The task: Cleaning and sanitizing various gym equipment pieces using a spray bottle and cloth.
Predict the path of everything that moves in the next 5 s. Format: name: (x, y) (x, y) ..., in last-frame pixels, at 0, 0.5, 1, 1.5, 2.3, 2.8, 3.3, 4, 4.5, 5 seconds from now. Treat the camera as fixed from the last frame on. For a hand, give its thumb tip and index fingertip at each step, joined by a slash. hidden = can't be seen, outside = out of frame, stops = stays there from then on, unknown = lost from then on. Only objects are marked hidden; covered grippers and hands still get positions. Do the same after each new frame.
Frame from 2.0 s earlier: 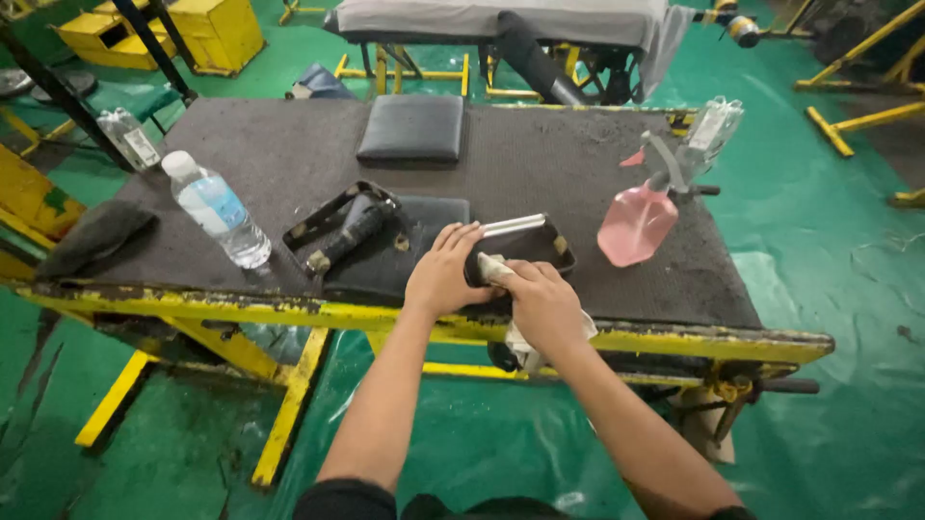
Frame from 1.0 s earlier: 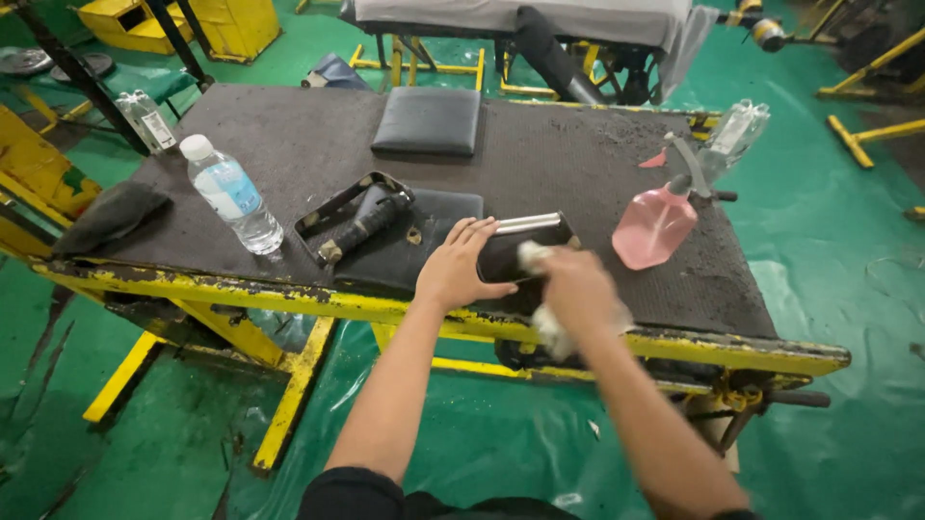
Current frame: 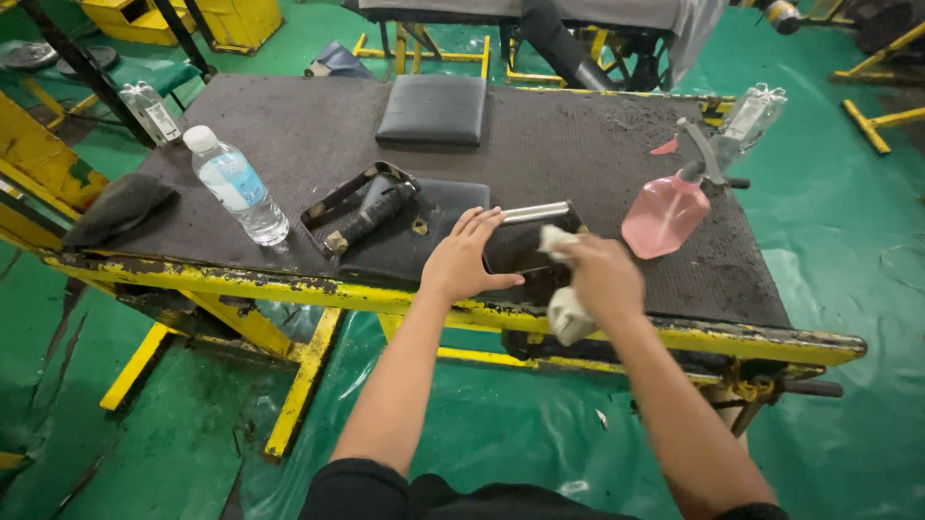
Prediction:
black metal D-handle with chrome grip: (530, 237) (536, 236) (539, 234) (561, 225) (559, 240) (527, 237) (532, 232) (523, 198) (506, 223) (475, 249)
off-white cleaning cloth: (568, 293) (548, 301) (535, 317) (540, 285) (527, 261) (569, 279) (581, 292) (493, 189) (551, 215) (579, 250)
left hand: (519, 283)/(500, 213) (518, 280)/(501, 212) (509, 277)/(501, 212) (509, 281)/(483, 188) (519, 284)/(490, 193) (523, 290)/(503, 213) (526, 244)/(490, 248) (492, 208)/(482, 204) (481, 218)/(472, 200) (442, 226)/(447, 215)
right hand: (573, 266)/(552, 251) (548, 274)/(531, 255) (525, 277)/(507, 259) (504, 242)/(486, 230) (511, 217)/(498, 207) (557, 250)/(540, 238) (598, 287)/(588, 253) (505, 219)/(487, 187) (565, 208)/(563, 174) (549, 227)/(567, 191)

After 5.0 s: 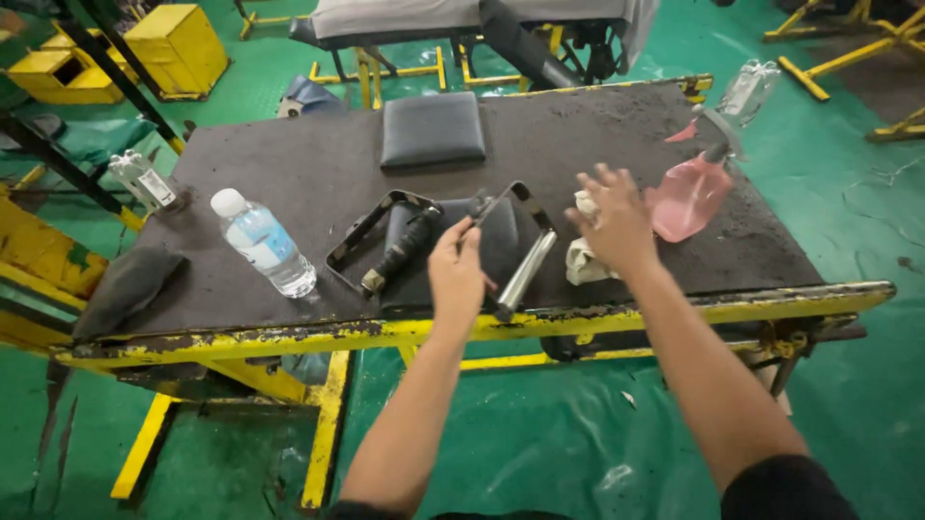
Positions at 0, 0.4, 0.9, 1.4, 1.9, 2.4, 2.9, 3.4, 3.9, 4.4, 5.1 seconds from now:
black metal D-handle with chrome grip: (510, 248) (596, 315) (845, 493) outside outside outside outside (890, 173) (851, 105) (813, 40) outside
left hand: (475, 231)/(475, 219) (526, 292)/(530, 277) (737, 429)/(725, 428) outside/(849, 455) outside/(882, 365) outside/(879, 287) outside/(866, 249) (842, 199)/(790, 191) (805, 134)/(761, 135) (777, 73)/(737, 79) (698, 16)/(667, 21)
right hand: (575, 214)/(587, 175) (635, 278)/(619, 263) (873, 488)/(846, 487) outside outside outside outside (912, 201)/(896, 202) (869, 133)/(851, 130) (828, 64)/(810, 57) (721, 21)/(712, 2)

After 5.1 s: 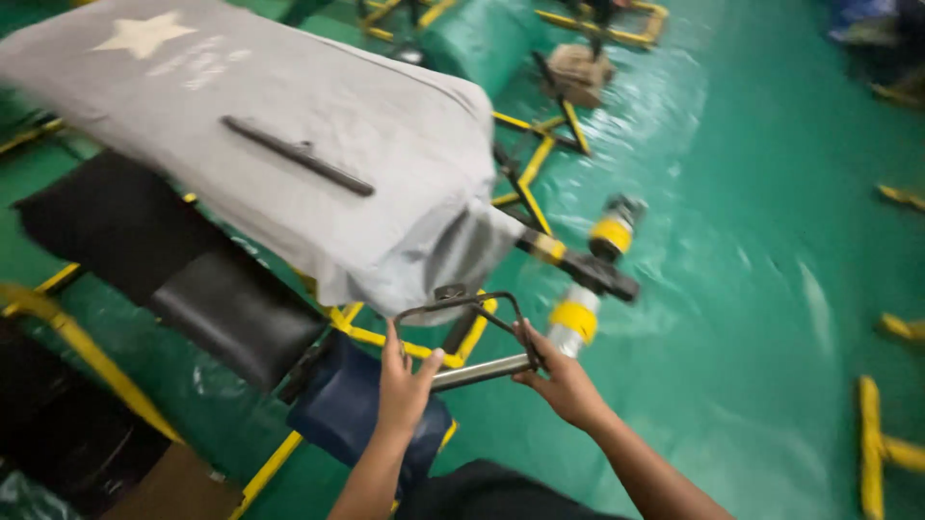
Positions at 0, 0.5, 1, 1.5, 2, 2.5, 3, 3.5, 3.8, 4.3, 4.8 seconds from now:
black metal D-handle with chrome grip: (465, 341) (422, 209) (369, 159) (360, 149) (363, 146) (410, 108) (410, 108) (410, 108) hidden hidden hidden
left hand: (439, 353)/(393, 319) (413, 235)/(343, 219) (383, 184)/(320, 174) (382, 196)/(343, 174) (407, 201)/(347, 173) (416, 213)/(372, 174) (506, 251)/(481, 200) (605, 328)/(604, 271) (680, 395)/(681, 333) outside/(825, 459) outside/(924, 516)
right hand: (517, 381)/(525, 321) (469, 239)/(464, 196) (412, 172)/(409, 150) (397, 177)/(406, 135) (395, 185)/(406, 138) (423, 196)/(427, 147) (564, 241)/(563, 216) (649, 334)/(653, 314) (728, 412)/(736, 388) outside outside

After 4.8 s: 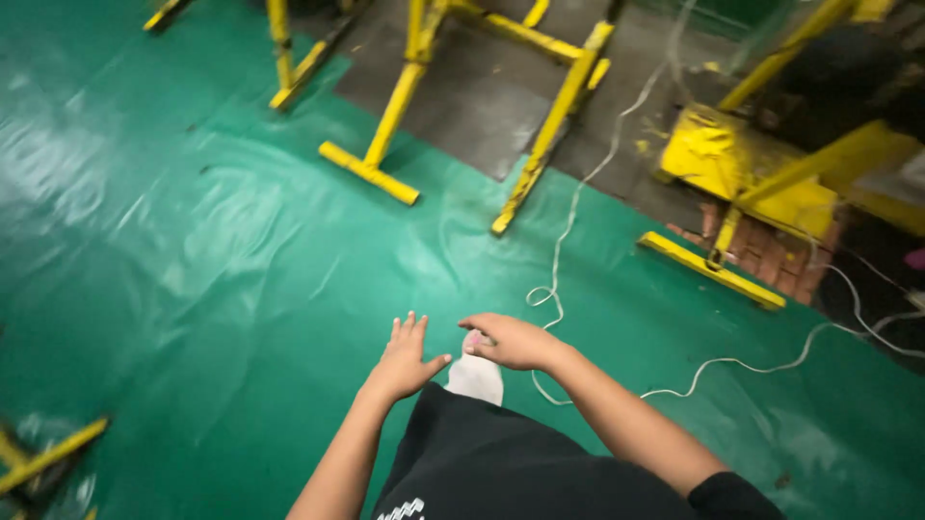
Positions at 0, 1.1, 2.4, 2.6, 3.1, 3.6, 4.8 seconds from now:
left hand: (447, 360)/(423, 315) (583, 287)/(551, 250) (368, 249)/(341, 242) (334, 225)/(312, 224) (270, 168)/(259, 171) (211, 101)/(204, 103) (272, 50)/(286, 48)
right hand: (471, 347)/(464, 321) (584, 264)/(572, 242) (409, 210)/(402, 199) (382, 169)/(378, 162) (330, 114)/(329, 109) (336, 100)/(344, 97) (285, 48)/(301, 46)

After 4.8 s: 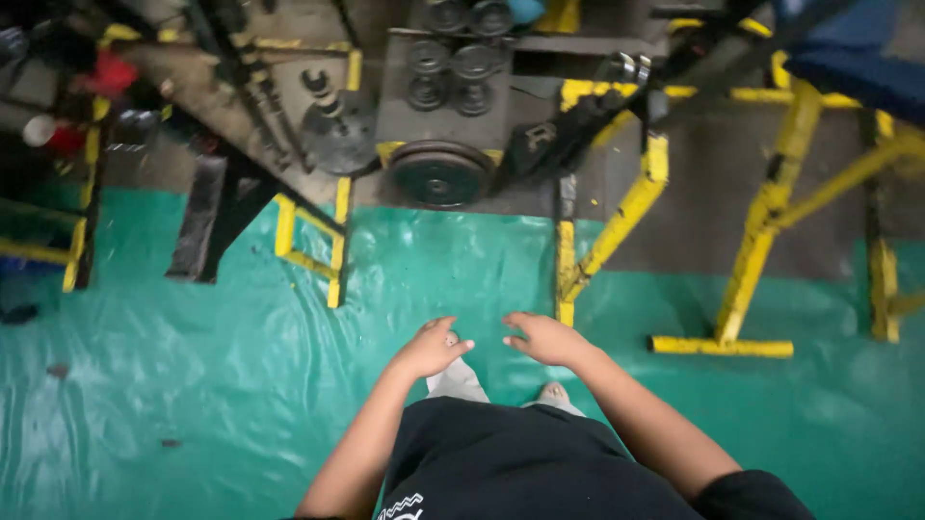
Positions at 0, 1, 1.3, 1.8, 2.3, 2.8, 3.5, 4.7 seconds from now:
left hand: (470, 344)/(452, 316) outside/(752, 513) outside outside outside outside outside unknown
right hand: (506, 342)/(504, 320) outside outside outside outside outside outside outside

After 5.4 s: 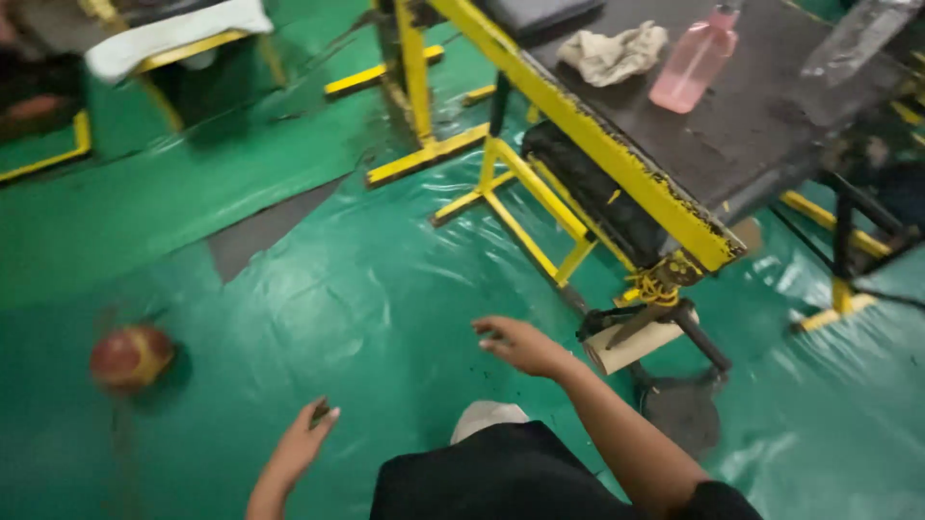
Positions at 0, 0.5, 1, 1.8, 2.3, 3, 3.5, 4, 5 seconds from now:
off-white cleaning cloth: (613, 53) (613, 53) (600, 91) (581, 99) (579, 94) (581, 79) (570, 93) stops
pink spray bottle with grey trigger: (695, 61) (695, 61) (695, 61) (695, 61) (695, 61) (695, 61) (695, 61) (653, 98) (579, 115)
left hand: (335, 411)/(327, 399) (405, 266)/(408, 248) (510, 142)/(523, 102) (560, 114)/(577, 84) (567, 70)/(574, 71) (560, 84)/(579, 26) (564, 100)/(582, 48) (573, 94)/(583, 39) (576, 105)/(582, 33)
right hand: (484, 348)/(475, 330) (592, 134)/(620, 96) (572, 126)/(591, 87) (596, 112)/(601, 106) (589, 112)/(590, 116) (579, 101)/(606, 89) (653, 106)/(735, 77) (656, 81)/(706, 43) (568, 54)/(587, 60)

